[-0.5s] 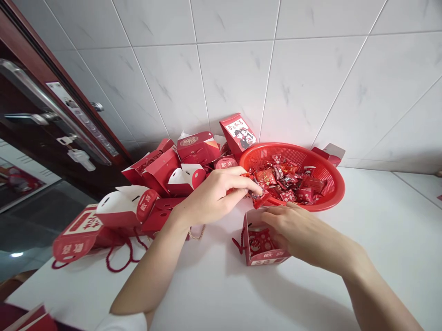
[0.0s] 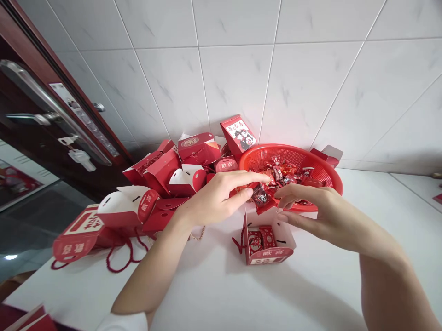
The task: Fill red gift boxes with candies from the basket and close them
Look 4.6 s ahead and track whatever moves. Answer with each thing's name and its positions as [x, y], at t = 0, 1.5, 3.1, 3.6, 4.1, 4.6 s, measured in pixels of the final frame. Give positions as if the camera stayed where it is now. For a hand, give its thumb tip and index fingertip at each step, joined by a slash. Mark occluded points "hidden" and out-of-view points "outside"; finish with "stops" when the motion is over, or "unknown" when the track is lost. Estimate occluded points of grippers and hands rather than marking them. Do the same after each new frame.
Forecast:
red gift box with cream lettering and cord handles: [267, 242] [267, 242] [268, 251] [267, 251] [267, 244] [271, 255]
dark red wrapped candy: [261, 196] [256, 238] [255, 248] [255, 248] [255, 248] hidden
orange-red wrapped candy: [243, 190] [246, 194] [277, 236] hidden hidden hidden
left hand: [251, 189]/[272, 181] [252, 196]/[263, 195] [243, 234]/[254, 240] unknown
right hand: [279, 211]/[273, 207] [266, 231]/[275, 248] [290, 222]/[292, 234] [287, 230]/[278, 246] [290, 221]/[282, 221] [304, 251]/[291, 220]

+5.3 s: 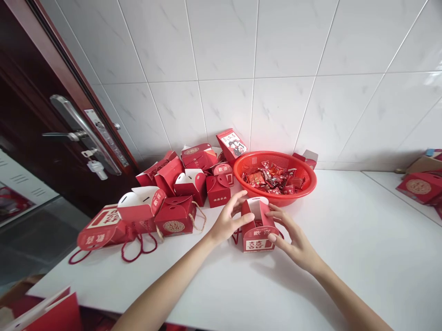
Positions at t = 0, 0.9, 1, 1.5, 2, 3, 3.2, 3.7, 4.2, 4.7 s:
left hand: [255, 215]/[248, 192] [258, 229]/[251, 208] [258, 228]/[252, 209] [254, 225]/[255, 211] [249, 223]/[241, 200] [254, 228]/[257, 219] [254, 229]/[255, 216] [248, 228]/[245, 212] [248, 224]/[244, 201] [241, 224]/[230, 235]
right hand: [267, 232]/[264, 217] [263, 245]/[259, 219] [262, 247]/[258, 220] [269, 236]/[258, 221] [269, 233]/[257, 221] [267, 227]/[262, 212] [266, 226]/[262, 214] [292, 217]/[283, 207] [261, 229]/[257, 225] [263, 230]/[258, 224]

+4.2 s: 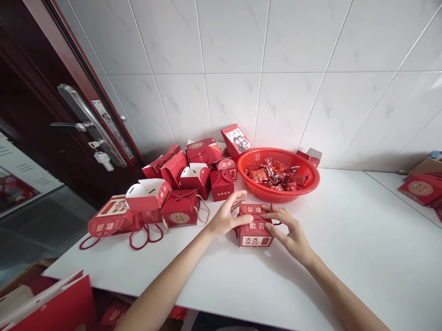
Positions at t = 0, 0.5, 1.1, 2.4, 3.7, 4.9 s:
red gift box with cream lettering and cord handles: [255, 227] [256, 226] [254, 218] [259, 224] [263, 221] [268, 217]
left hand: [252, 218]/[247, 196] [245, 218]/[233, 228] [219, 196]/[226, 196] [257, 222]/[258, 217] [260, 220]/[266, 210] [267, 208]/[269, 209]
right hand: [265, 223]/[260, 219] [266, 224]/[261, 218] [267, 226]/[263, 218] [269, 227]/[261, 222] [275, 223]/[268, 223] [280, 220]/[272, 212]

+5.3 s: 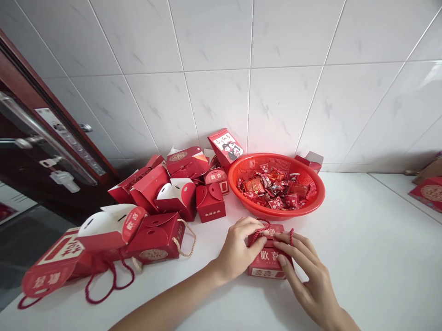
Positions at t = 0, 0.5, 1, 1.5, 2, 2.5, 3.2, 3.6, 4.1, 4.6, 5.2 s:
red gift box with cream lettering and cord handles: [267, 252] [267, 254] [268, 257] [269, 256] [271, 258] [269, 253] [274, 253] [276, 253] [277, 251] [276, 253] [282, 257]
left hand: [265, 235]/[269, 234] [269, 238]/[269, 229] [255, 235]/[273, 233] [258, 242]/[282, 243] [258, 242]/[278, 220] [261, 244]/[272, 217] [264, 245]/[271, 236] [262, 247]/[273, 239] [263, 248]/[270, 239] [279, 286]/[269, 270] [269, 271]/[275, 271]
right hand: [282, 256]/[272, 244] [282, 254]/[272, 244] [284, 253]/[275, 244] [283, 253]/[274, 246] [274, 242]/[272, 241] [275, 231]/[274, 237] [276, 234]/[285, 242] [290, 238]/[291, 241] [284, 244]/[284, 254] [275, 278]/[281, 264] [291, 285]/[280, 270]

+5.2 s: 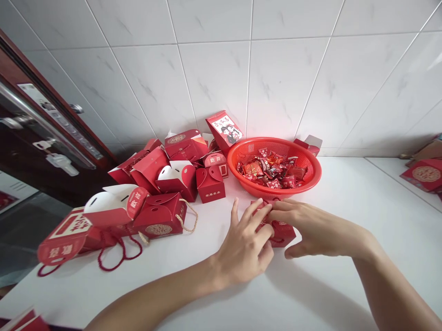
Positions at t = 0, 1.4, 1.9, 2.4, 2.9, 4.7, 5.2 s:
red gift box with cream lettering and cord handles: [278, 228] [297, 230] [332, 213] [394, 218] outside [419, 218] [419, 218]
red gift box with white lining and rounded flaps: [309, 145] [309, 145] [309, 145] [309, 145] [309, 145] [332, 146] [284, 214]
left hand: [265, 241]/[270, 240] [275, 230]/[271, 199] [261, 220]/[260, 213] [260, 222]/[261, 218] [260, 223]/[262, 220] [260, 226]/[264, 224] [251, 205]/[252, 208]
right hand: [284, 250]/[275, 238] [299, 205]/[296, 202] [357, 195]/[351, 191] unknown

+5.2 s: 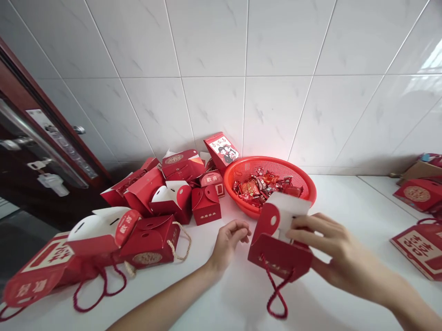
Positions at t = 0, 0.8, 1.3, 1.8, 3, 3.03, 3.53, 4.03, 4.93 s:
red gift box with white lining and rounded flaps: [282, 244] [254, 256] [254, 260] [248, 262] [257, 262] [257, 261] [254, 255] [251, 247] [251, 247]
left hand: [249, 229]/[250, 232] [250, 271]/[260, 248] [242, 242]/[248, 238] [235, 225]/[247, 223] [250, 272]/[260, 270] [248, 265]/[258, 262] [239, 260]/[252, 230] [242, 251]/[252, 225] [251, 196]/[256, 193]
right hand: [303, 240]/[285, 240] [282, 266]/[260, 242] [282, 273]/[275, 258] [269, 287]/[272, 290] [255, 288]/[263, 241] [256, 285]/[264, 240] [259, 278]/[266, 238] [275, 251]/[272, 231] unknown

